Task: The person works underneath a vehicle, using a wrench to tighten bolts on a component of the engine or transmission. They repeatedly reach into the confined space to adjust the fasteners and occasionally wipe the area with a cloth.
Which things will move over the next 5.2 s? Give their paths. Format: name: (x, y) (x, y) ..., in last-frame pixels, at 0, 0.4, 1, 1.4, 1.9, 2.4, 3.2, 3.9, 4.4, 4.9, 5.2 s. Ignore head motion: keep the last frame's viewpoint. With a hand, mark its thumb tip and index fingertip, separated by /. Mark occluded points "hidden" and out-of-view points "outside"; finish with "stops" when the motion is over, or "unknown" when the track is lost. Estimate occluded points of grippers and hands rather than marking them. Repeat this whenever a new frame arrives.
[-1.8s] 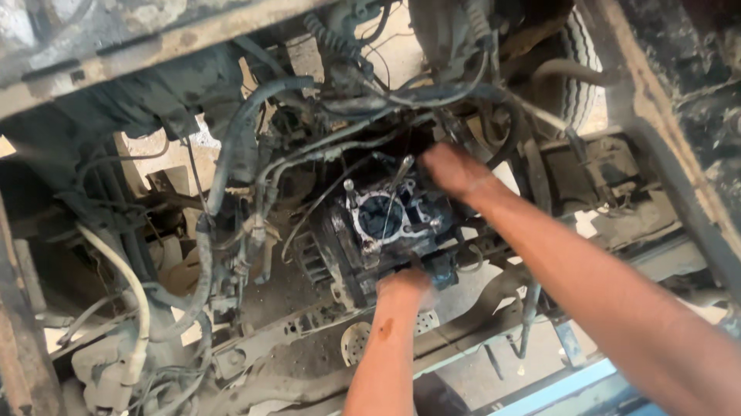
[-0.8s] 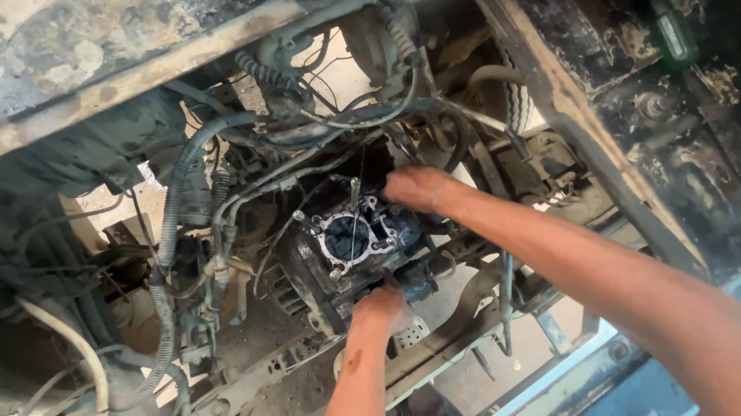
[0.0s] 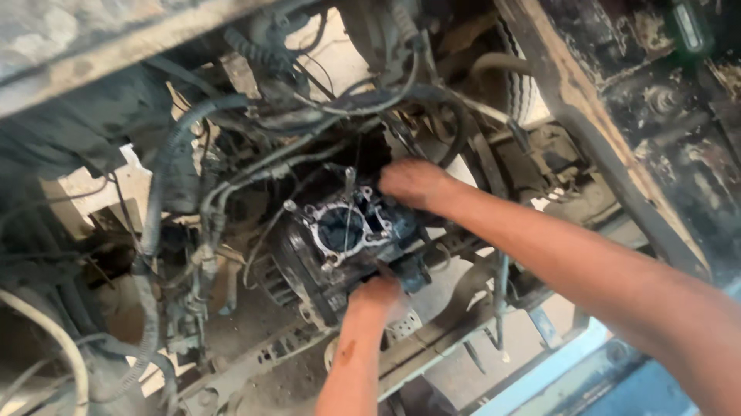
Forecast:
dark oily rag: (388, 196) (395, 199) (389, 199) (377, 202) (383, 200) (376, 173) (384, 195) (376, 183) (367, 166) (370, 175) (370, 180)
left hand: (400, 302)/(376, 264) (399, 304)/(377, 265) (402, 302)/(376, 264) (402, 304)/(377, 266) (403, 300)/(376, 262) (405, 296)/(380, 268) (403, 297)/(385, 278) (405, 291)/(376, 264) (403, 289)/(384, 278) (401, 293)/(393, 294) (400, 296)/(394, 295)
right hand: (396, 196)/(394, 195) (399, 195)/(399, 194) (392, 195)/(389, 194) (386, 201)/(374, 194) (388, 194)/(386, 194) (379, 168)/(378, 171) (377, 180)/(382, 184) (384, 181)/(378, 183) (382, 165)/(364, 164) (370, 170)/(357, 169) (377, 178)/(373, 180)

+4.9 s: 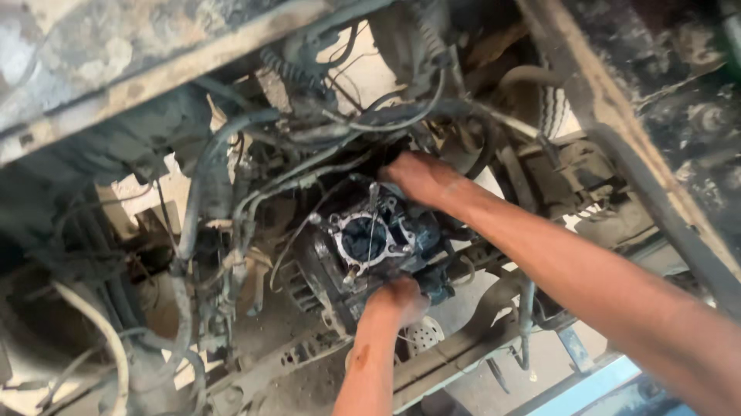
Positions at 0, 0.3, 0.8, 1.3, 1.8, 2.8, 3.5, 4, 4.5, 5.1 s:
dark oily rag: (391, 180) (391, 184) (400, 191) (400, 190) (396, 179) (410, 206) (421, 203) (422, 206) (420, 214) (425, 207)
left hand: (419, 299)/(411, 298) (418, 301)/(411, 300) (420, 295)/(410, 294) (423, 298)/(410, 300) (427, 300)/(410, 301) (414, 296)/(403, 298) (422, 295)/(409, 291) (419, 295)/(406, 284) (419, 296)/(405, 277) (418, 297)/(404, 268)
right hand: (392, 175)/(379, 174) (398, 182)/(394, 185) (395, 179)/(400, 178) (397, 178)/(399, 183) (407, 174)/(391, 174) (422, 210)/(395, 206) (438, 219)/(425, 212) (435, 207)/(431, 209) (433, 222)/(422, 219) (434, 211)/(426, 210)

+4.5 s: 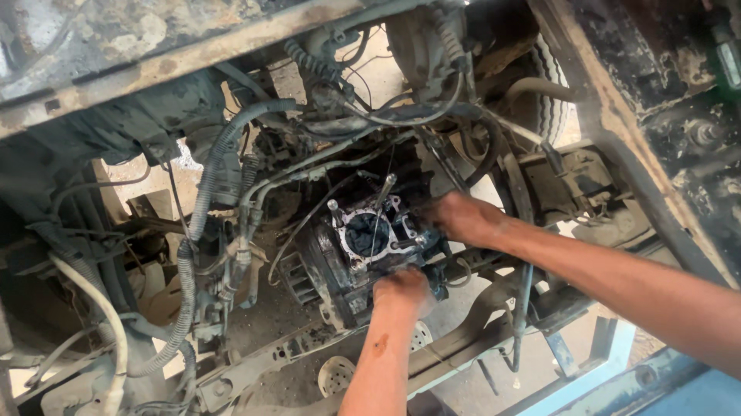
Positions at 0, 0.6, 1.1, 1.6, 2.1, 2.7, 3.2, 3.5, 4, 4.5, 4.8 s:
dark oily rag: (426, 216) (431, 209) (420, 217) (426, 206) (423, 217) (427, 216) (425, 229) (425, 222) (419, 228) (424, 229) (417, 243)
left hand: (422, 295)/(409, 277) (422, 296)/(407, 269) (419, 297)/(406, 264) stops
right hand: (438, 223)/(428, 220) (440, 213)/(432, 212) (435, 226)/(436, 227) (432, 216)/(428, 204) (426, 228)/(420, 212) (422, 232)/(424, 201) (426, 239)/(430, 203) (426, 232)/(423, 204) (431, 237)/(419, 214) (436, 239)/(421, 223) (434, 257)/(411, 240)

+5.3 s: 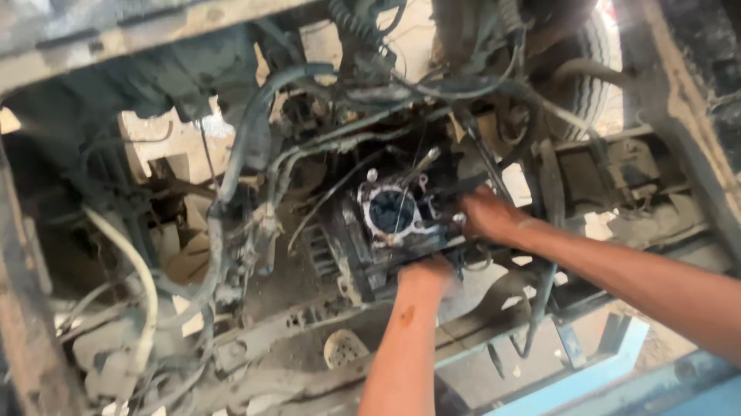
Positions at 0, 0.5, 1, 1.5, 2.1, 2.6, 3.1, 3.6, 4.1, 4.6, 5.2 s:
dark oily rag: (459, 214) (366, 290) (395, 261) (383, 263) (379, 259) (384, 258) (378, 261) (381, 258) (369, 262) (387, 266) (364, 260)
left hand: (449, 284)/(431, 255) (360, 300)/(359, 289) (348, 270)/(357, 252) (339, 276)/(356, 248) (350, 263)/(364, 258) (337, 270)/(321, 263) (321, 261)/(323, 257) (318, 262)/(322, 257) (317, 265)/(321, 259) (318, 262)/(320, 256) (361, 254)/(343, 256)
right hand: (460, 228)/(441, 213) (380, 300)/(367, 286) (406, 272)/(403, 269) (396, 269)/(385, 254) (389, 263)/(386, 268) (385, 257)/(380, 250) (395, 259)/(379, 246) (398, 267)/(387, 259) (384, 265)/(367, 248) (381, 264)/(386, 266) (364, 258)/(365, 272)

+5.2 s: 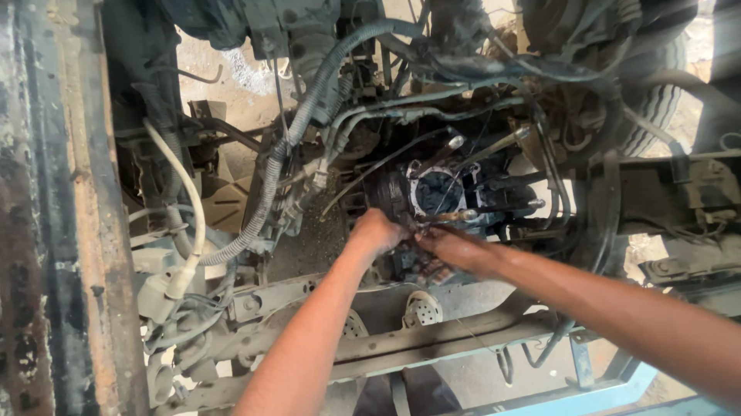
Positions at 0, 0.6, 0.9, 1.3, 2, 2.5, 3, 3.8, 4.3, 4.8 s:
dark oily rag: (412, 240) (379, 193) (387, 199) (390, 189) (389, 201) (400, 198) (398, 197) (392, 206) (384, 204) (383, 197)
left hand: (408, 235)/(387, 233) (385, 196)/(369, 195) (400, 204)/(384, 197) (389, 201)/(388, 191) (393, 208)/(384, 216) (424, 215)/(413, 217) (409, 202)/(408, 211) (388, 191)/(376, 209) (386, 195)/(370, 207) (379, 184)/(370, 190)
right hand: (417, 238)/(413, 253) (421, 312)/(438, 308) (410, 367)/(411, 346) (394, 384)/(396, 372) (388, 390)/(393, 390) (387, 387)/(390, 389) (398, 392)/(402, 394) (387, 221)/(389, 227) (391, 203)/(388, 215) (389, 192)/(379, 207)

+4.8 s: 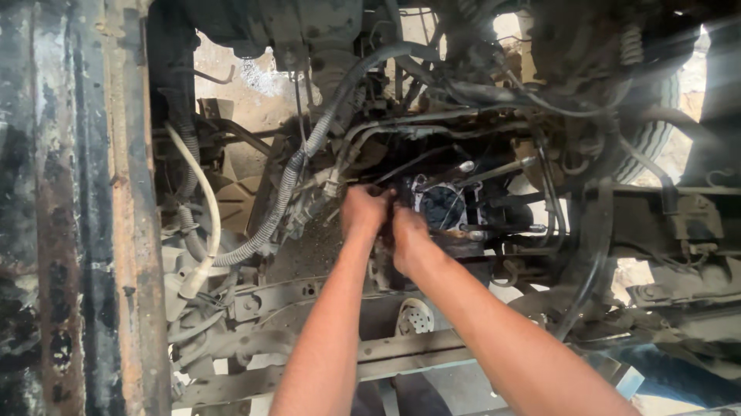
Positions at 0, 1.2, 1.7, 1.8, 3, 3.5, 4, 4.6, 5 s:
dark oily rag: (394, 202) (389, 185) (392, 181) (393, 186) hidden hidden hidden (379, 162) (380, 171)
small white plastic strip: hidden hidden (387, 88) (375, 79) hidden hidden hidden hidden hidden
left hand: (391, 190)/(381, 195) (370, 195)/(367, 198) (354, 81)/(357, 83) (346, 70)/(350, 61) (363, 228)/(362, 229) (373, 236)/(364, 223) (375, 239)/(370, 233) (372, 241)/(370, 239) (364, 249)/(362, 244)
right hand: (400, 198)/(389, 212) (389, 181)/(395, 180) (388, 169)/(380, 170) (391, 183)/(394, 175) (398, 134)/(399, 132) (429, 160)/(425, 151) (400, 157)/(409, 160) (379, 162)/(386, 159) (372, 183)/(378, 184)

